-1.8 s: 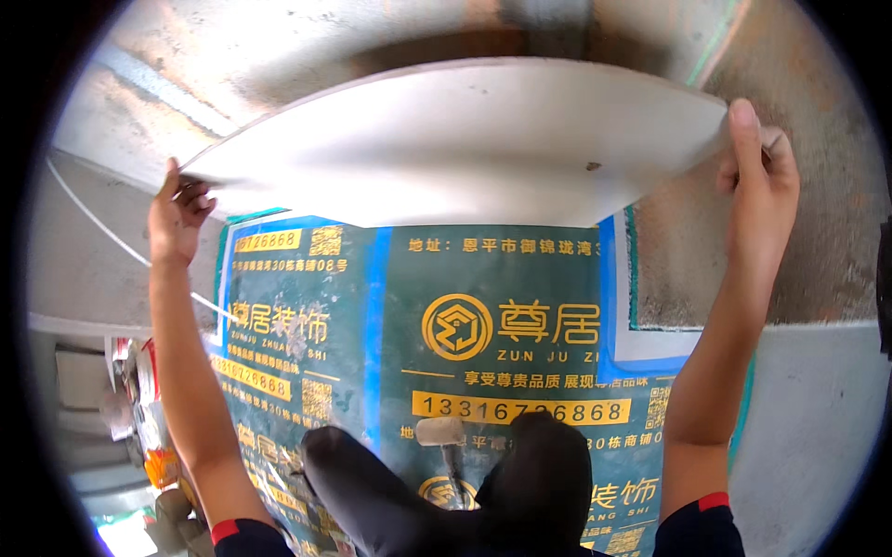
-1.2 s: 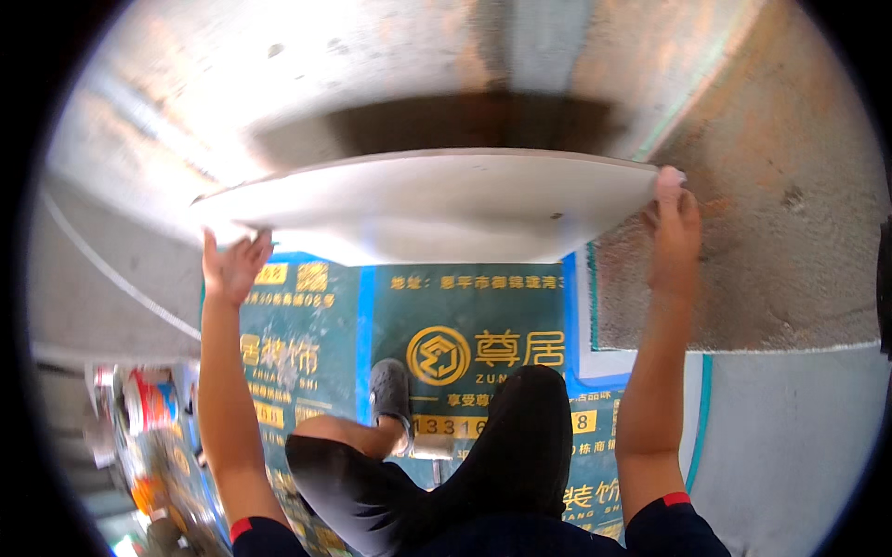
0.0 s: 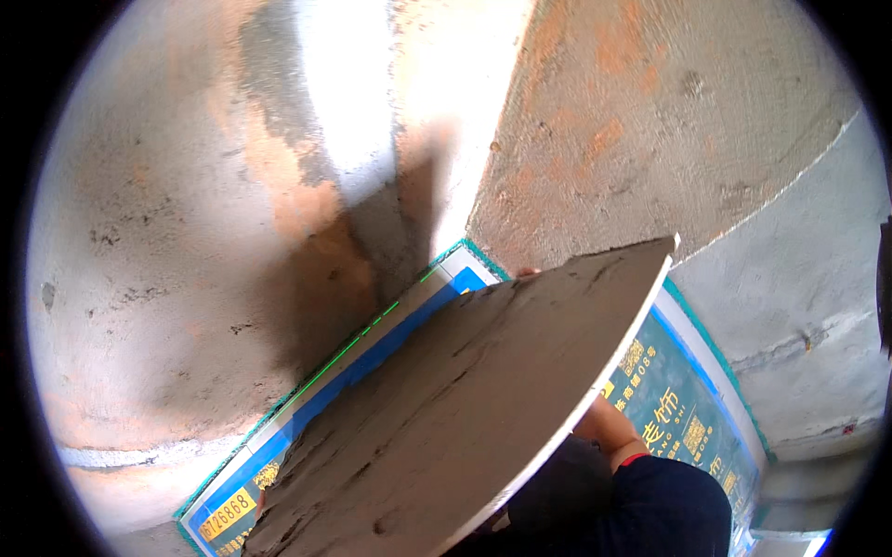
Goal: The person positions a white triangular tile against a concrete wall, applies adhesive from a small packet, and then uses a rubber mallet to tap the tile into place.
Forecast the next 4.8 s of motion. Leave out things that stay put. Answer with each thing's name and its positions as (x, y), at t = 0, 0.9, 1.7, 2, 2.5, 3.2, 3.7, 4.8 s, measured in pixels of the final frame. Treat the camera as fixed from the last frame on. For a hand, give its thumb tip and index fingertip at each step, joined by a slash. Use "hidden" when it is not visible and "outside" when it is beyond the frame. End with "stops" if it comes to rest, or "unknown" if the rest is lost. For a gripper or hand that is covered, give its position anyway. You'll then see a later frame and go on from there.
large white tile: (453, 411) (349, 260) (352, 257) (348, 253) (306, 235) (281, 241) (293, 245) (285, 257)
left hand: (261, 469)/(272, 451) (227, 436)/(242, 422) unknown
right hand: (519, 296)/(518, 275) (505, 207)/(499, 203) (499, 194)/(494, 190) (498, 192)/(491, 193) (478, 174)/(479, 181) (443, 178)/(484, 162) (447, 201)/(466, 198) (444, 179)/(472, 163)

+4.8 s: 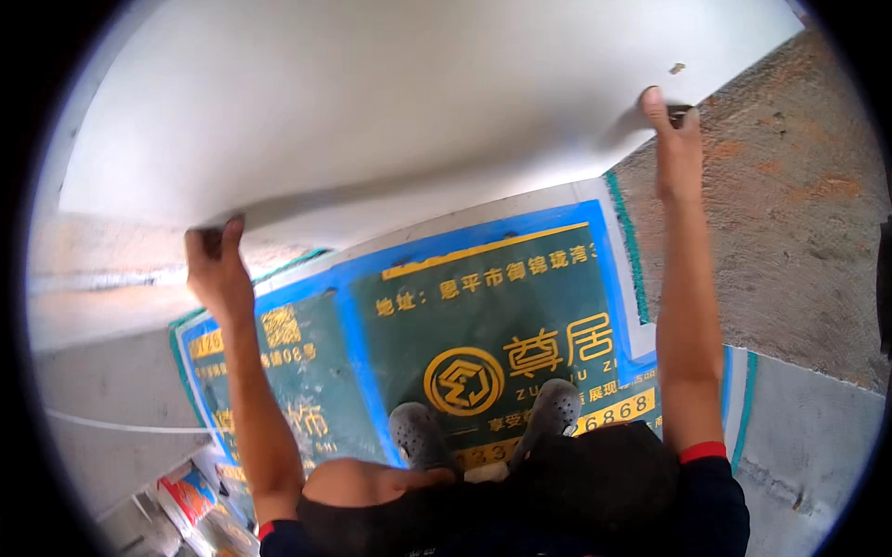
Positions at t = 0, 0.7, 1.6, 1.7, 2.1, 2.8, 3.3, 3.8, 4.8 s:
large white tile: (397, 97) (491, 68) (479, 52) (481, 51) (491, 50) (462, 59) (446, 172) stops
left hand: (233, 220)/(221, 227) (228, 222)/(224, 223) (274, 194)/(270, 215) (275, 195)/(275, 215) (271, 201)/(272, 221) (278, 206)/(275, 218) (328, 393)/(322, 365) (462, 542)/(468, 542) outside
right hand: (641, 94)/(667, 97) (610, 96)/(677, 114) (540, 121)/(605, 137) (539, 124)/(605, 137) (533, 127)/(607, 139) (542, 135)/(603, 143) (417, 322)/(424, 313) (497, 457)/(487, 450) (468, 451)/(480, 447)

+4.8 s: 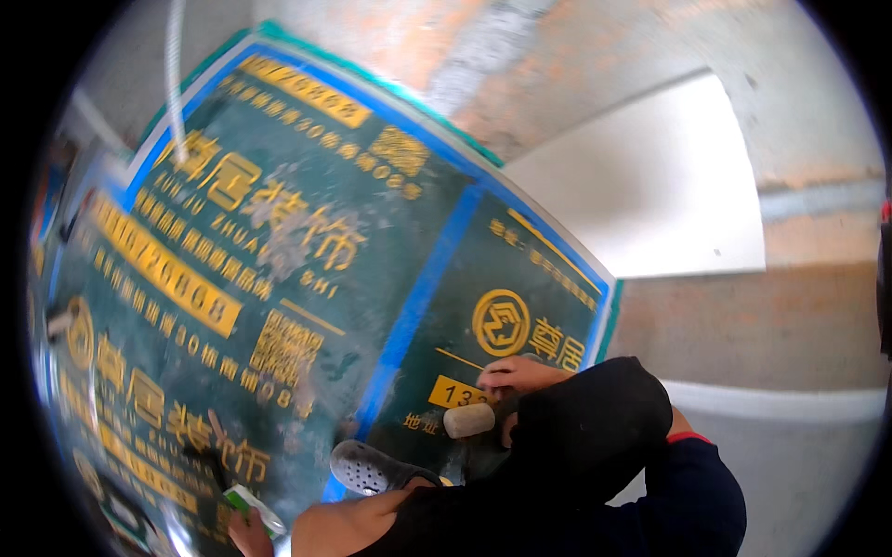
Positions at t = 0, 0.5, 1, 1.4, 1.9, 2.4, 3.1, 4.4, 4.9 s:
green and white plastic packet: (254, 508) (446, 342) (494, 281) (530, 265) (543, 289) (548, 289) (548, 289) (546, 289) (540, 285)
left hand: (251, 506)/(248, 510) (442, 339)/(433, 343) (483, 255)/(472, 264) (537, 274)/(528, 280) (544, 288)/(540, 298) (549, 289)/(543, 297) (549, 290)/(542, 297) (547, 290)/(539, 296) (539, 292)/(531, 295)
right hand: (486, 377)/(481, 384) (481, 335)/(445, 330) (513, 287)/(503, 288) (541, 296)/(534, 285) (546, 310)/(537, 307) (553, 306)/(542, 307) (555, 305)/(543, 308) (552, 305)/(540, 308) (546, 302)/(538, 304)

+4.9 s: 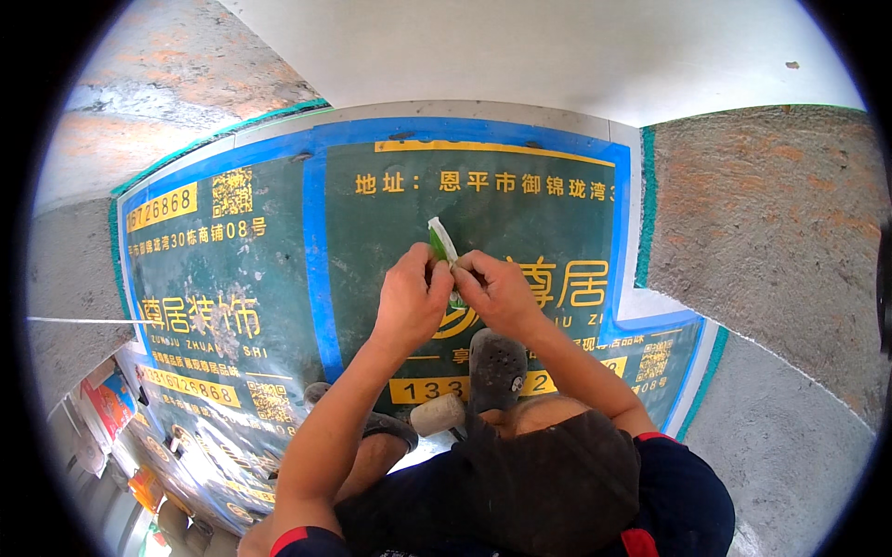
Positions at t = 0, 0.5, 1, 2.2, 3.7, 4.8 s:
green and white plastic packet: (443, 246) (439, 259) (446, 248) (444, 296) (431, 231) (440, 257)
left hand: (440, 264)/(433, 269) (431, 258)/(430, 266) (449, 276)/(452, 278) (423, 273)/(411, 271) (372, 236)/(378, 235) (433, 264)/(429, 239)
right hand: (459, 272)/(457, 273) (458, 266)/(454, 271) (453, 262)/(459, 261) (455, 272)/(463, 267) (474, 229)/(462, 217) (473, 237)/(458, 230)

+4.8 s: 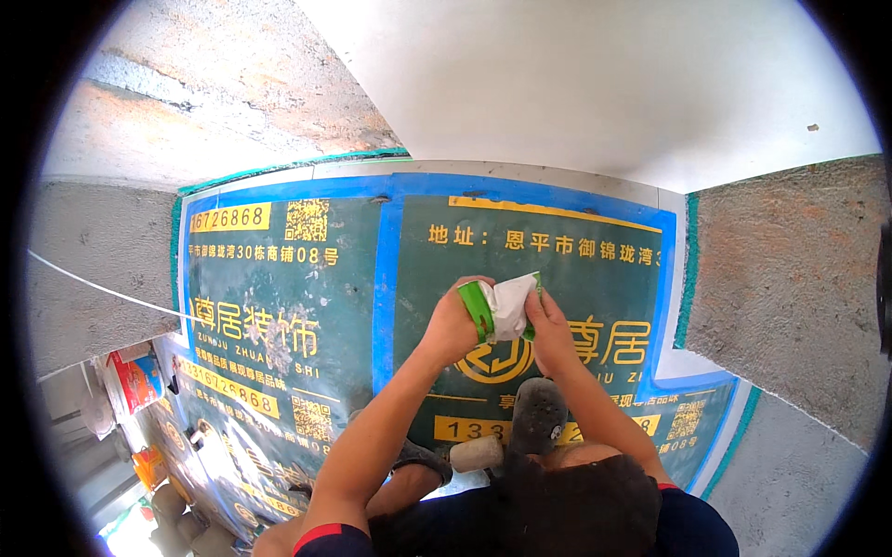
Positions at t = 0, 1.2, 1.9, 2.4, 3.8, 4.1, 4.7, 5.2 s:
large white tile: (585, 81) (585, 81) (585, 81) (585, 81) (585, 81) (790, 89) (728, 92) (733, 84)
green and white plastic packet: (502, 308) (504, 297) (509, 290) (496, 322) stops
handful of red tile spacers: hidden hidden (459, 288) (453, 289) (541, 275) stops
left hand: (496, 313)/(494, 290) (472, 302)/(477, 291) (456, 288)/(460, 296) (447, 288)/(451, 296) (807, 67)/(824, 82) unknown
right hand: (532, 292)/(519, 285) (544, 289)/(531, 286) (552, 283)/(543, 282) (550, 291)/(567, 273) (641, 189)/(641, 196) (630, 185)/(632, 187) (635, 191)/(639, 193) (635, 195)/(636, 200)

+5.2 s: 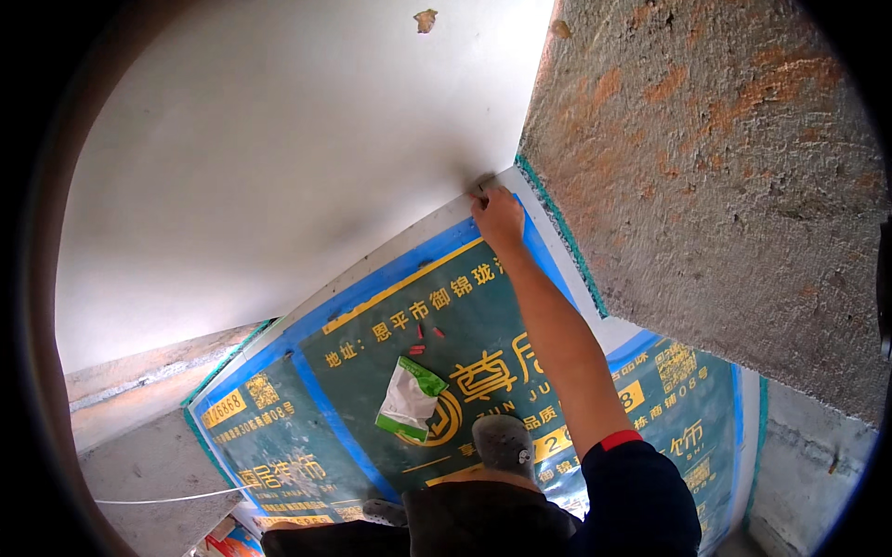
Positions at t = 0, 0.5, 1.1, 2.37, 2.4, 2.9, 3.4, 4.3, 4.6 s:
large white tile: (293, 146) (304, 162) (319, 175) (319, 175) (319, 175) (319, 175) (223, 239) (191, 224) (179, 237)
small red tile spacer: (475, 196) (456, 204) (439, 214) (358, 265) (355, 267) hidden hidden hidden hidden
small red tile spacer: hidden hidden hidden hidden hidden (448, 320) (445, 315) (330, 297) (334, 292)
left hand: outside outside (212, 206)/(247, 149) (302, 243)/(324, 208) (286, 291)/(301, 267) (109, 350)/(115, 356) (133, 336)/(129, 336) stops
right hand: (476, 199)/(482, 201) (469, 190)/(475, 189) (480, 193)/(482, 191) (467, 221)/(473, 219) (461, 234)/(467, 231) (440, 327)/(449, 317) (438, 317)/(444, 307) (332, 299)/(337, 297) (326, 295)/(334, 295)

